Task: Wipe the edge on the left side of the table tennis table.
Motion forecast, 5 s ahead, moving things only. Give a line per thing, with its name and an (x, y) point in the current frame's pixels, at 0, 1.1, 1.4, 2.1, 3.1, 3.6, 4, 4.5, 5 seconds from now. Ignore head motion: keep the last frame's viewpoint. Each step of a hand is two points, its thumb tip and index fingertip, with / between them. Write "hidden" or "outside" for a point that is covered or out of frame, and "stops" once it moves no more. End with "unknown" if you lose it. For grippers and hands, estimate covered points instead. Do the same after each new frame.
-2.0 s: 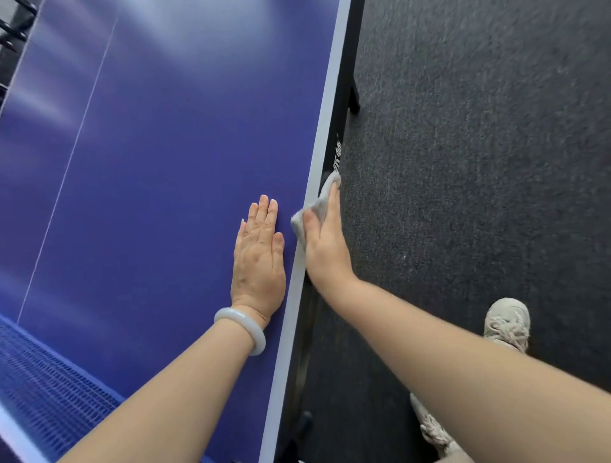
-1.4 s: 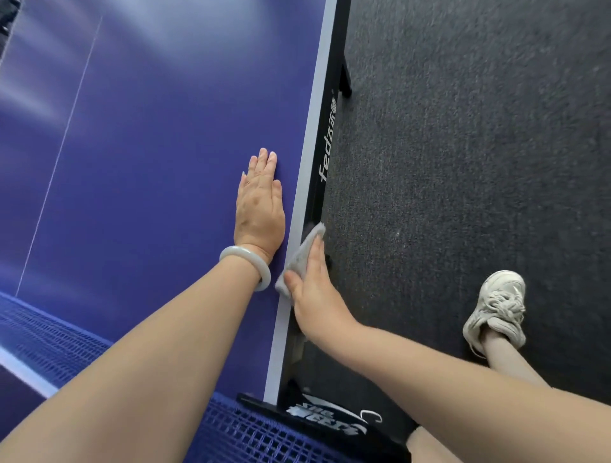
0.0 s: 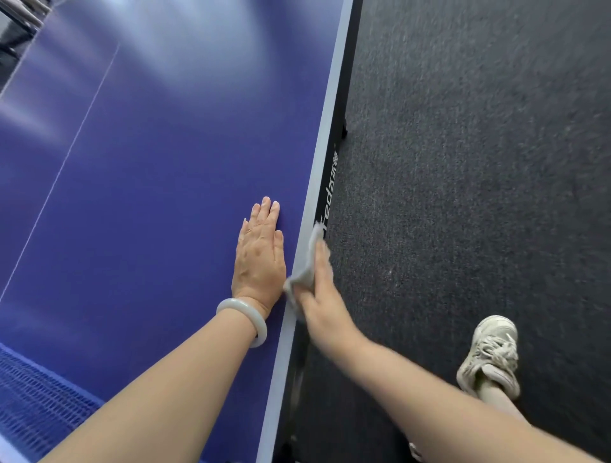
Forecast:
small light grey cloth: (307, 265) (329, 150) (330, 149) (348, 73) (350, 37) (354, 14) outside outside outside
left hand: (273, 232)/(272, 203) (300, 115)/(296, 94) (311, 82)/(307, 63) (312, 84)/(307, 64) (324, 27)/(321, 13) outside outside outside outside
right hand: (293, 285)/(322, 232) (309, 160)/(341, 124) (313, 155)/(343, 124) (338, 65)/(356, 55) (339, 33)/(362, 22) (343, 12)/outside outside outside outside

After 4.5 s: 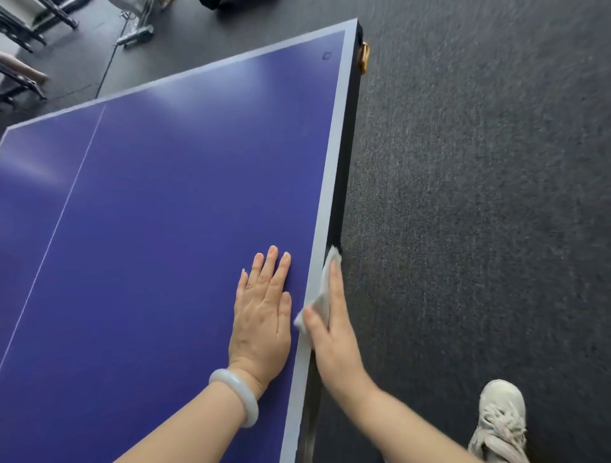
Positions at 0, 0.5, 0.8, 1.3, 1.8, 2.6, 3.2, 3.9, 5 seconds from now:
small light grey cloth: (321, 295) (335, 187) (336, 188) (336, 190) (349, 91) (343, 131) (340, 163) (338, 177) (540, 174)
left hand: (282, 292)/(284, 255) (285, 292)/(284, 254) (284, 267)/(292, 245) (316, 121)/(320, 97) (311, 127)/(319, 100) (310, 129)/(319, 99) (308, 131)/(317, 103) (308, 126)/(318, 102) (521, 139)/(494, 109)
right hand: (307, 302)/(335, 257) (320, 187)/(348, 157) (321, 188)/(350, 157) (322, 192)/(351, 160) (340, 90)/(364, 69) (331, 128)/(359, 109) (328, 160)/(355, 143) (323, 176)/(353, 154) (560, 119)/(489, 130)

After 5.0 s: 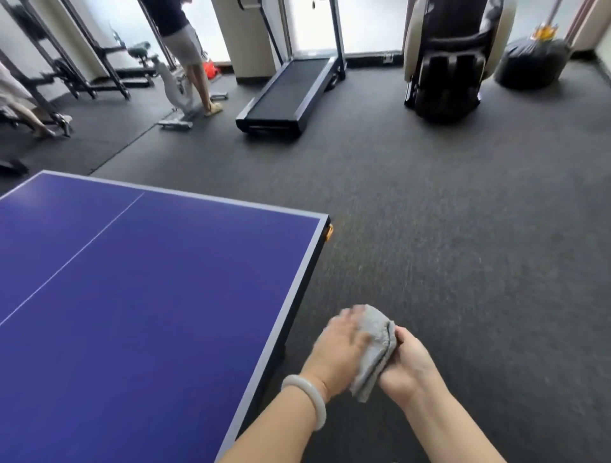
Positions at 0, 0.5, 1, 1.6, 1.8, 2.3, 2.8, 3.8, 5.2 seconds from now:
small light grey cloth: (375, 348) (387, 251) (366, 183) (310, 178) (296, 192) (304, 225) (277, 219) (267, 217) (273, 221)
left hand: (366, 331)/(364, 310) (325, 258)/(327, 258) (318, 210)/(323, 212) (290, 219)/(282, 219) (296, 219)/(286, 221) (260, 220)/(245, 223) (255, 222)/(239, 221) stops
right hand: (384, 326)/(361, 318) (402, 223)/(384, 218) (366, 163)/(363, 169) (302, 172)/(309, 173) (300, 190)/(302, 193) (297, 221)/(296, 222) (275, 213)/(269, 213) (264, 210)/(257, 213) (268, 215)/(265, 224)

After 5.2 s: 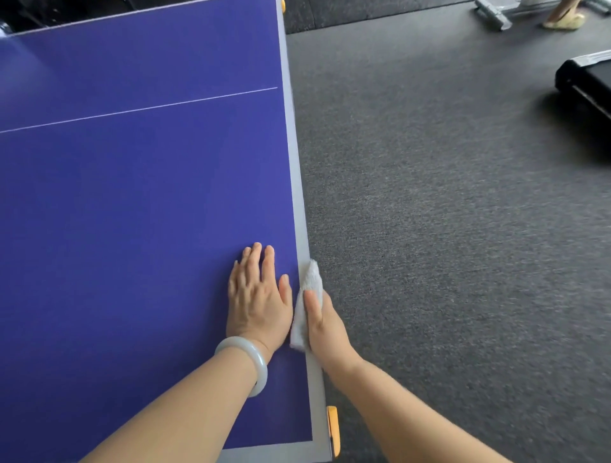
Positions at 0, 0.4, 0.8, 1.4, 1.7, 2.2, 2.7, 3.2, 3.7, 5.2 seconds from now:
small light grey cloth: (306, 302) (310, 322) (311, 321) (308, 287) (306, 280) (298, 225) (292, 169) (293, 175) (293, 173) (290, 148)
left hand: (279, 275)/(264, 247) (279, 274)/(264, 247) (282, 274)/(266, 247) (280, 274)/(265, 245) (279, 274)/(266, 245) (273, 204)/(267, 188) (269, 200)/(260, 180) (268, 200)/(260, 179) (269, 198)/(260, 181) (268, 131)/(259, 117)
right hand: (306, 288)/(301, 287) (310, 312)/(311, 289) (310, 315)/(308, 293) (303, 284)/(306, 282) (302, 273)/(306, 276) (299, 216)/(301, 225) (292, 162)/(292, 171) (295, 168)/(297, 170) (294, 165)/(292, 172) (287, 140)/(295, 140)

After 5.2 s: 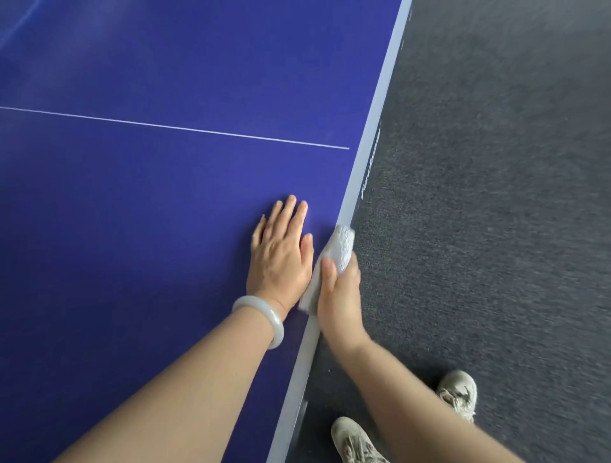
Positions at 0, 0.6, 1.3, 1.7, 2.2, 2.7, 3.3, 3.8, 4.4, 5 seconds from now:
small light grey cloth: (329, 264) (340, 240) (356, 170) (335, 242) (355, 163) (364, 128) (363, 154) (354, 193) (376, 102) (380, 108)
left hand: (303, 236)/(300, 204) (304, 236)/(301, 205) (304, 237)/(301, 206) (303, 237)/(300, 208) (324, 164)/(323, 144) (333, 152)/(331, 129) (331, 152)/(329, 130) (337, 149)/(330, 131) (334, 155)/(330, 137) (373, 50)/(367, 30)
right hand: (327, 258)/(345, 244) (337, 235)/(351, 223) (359, 161)/(363, 172) (336, 232)/(348, 233) (355, 152)/(365, 165) (361, 119)/(383, 119) (363, 143)/(377, 144) (357, 180)/(363, 174) (380, 91)/(384, 112) (387, 92)/(390, 91)

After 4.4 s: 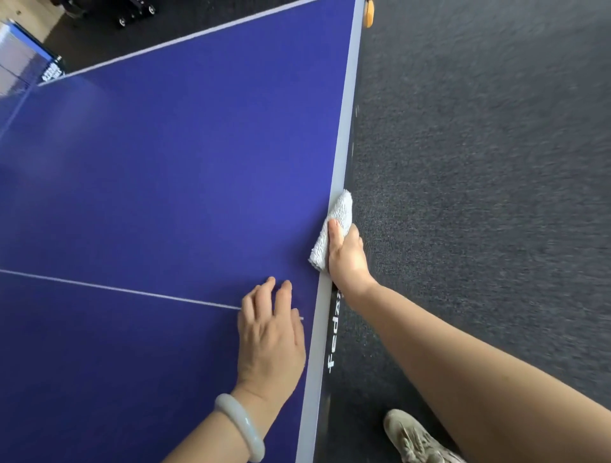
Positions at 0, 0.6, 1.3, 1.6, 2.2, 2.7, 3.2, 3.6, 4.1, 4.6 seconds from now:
small light grey cloth: (332, 227) (336, 242) (340, 149) (349, 177) (346, 170) (350, 111) (348, 110) (357, 58) outside (357, 25)
left hand: (290, 317)/(284, 290) (318, 170)/(308, 147) (316, 172)/(309, 149) (319, 168)/(310, 148) (317, 170)/(310, 150) (311, 150)/(313, 147) (316, 82)/(306, 68) (317, 80)/(308, 64) (318, 78)/(308, 62) (319, 73)/(308, 63)
right hand: (332, 223)/(345, 230) (339, 227)/(345, 212) (353, 135)/(359, 130) (362, 179)/(381, 170) (341, 160)/(353, 161) (340, 104)/(355, 114) (340, 105)/(361, 101) (345, 51)/(363, 51) outside (351, 22)/(366, 21)

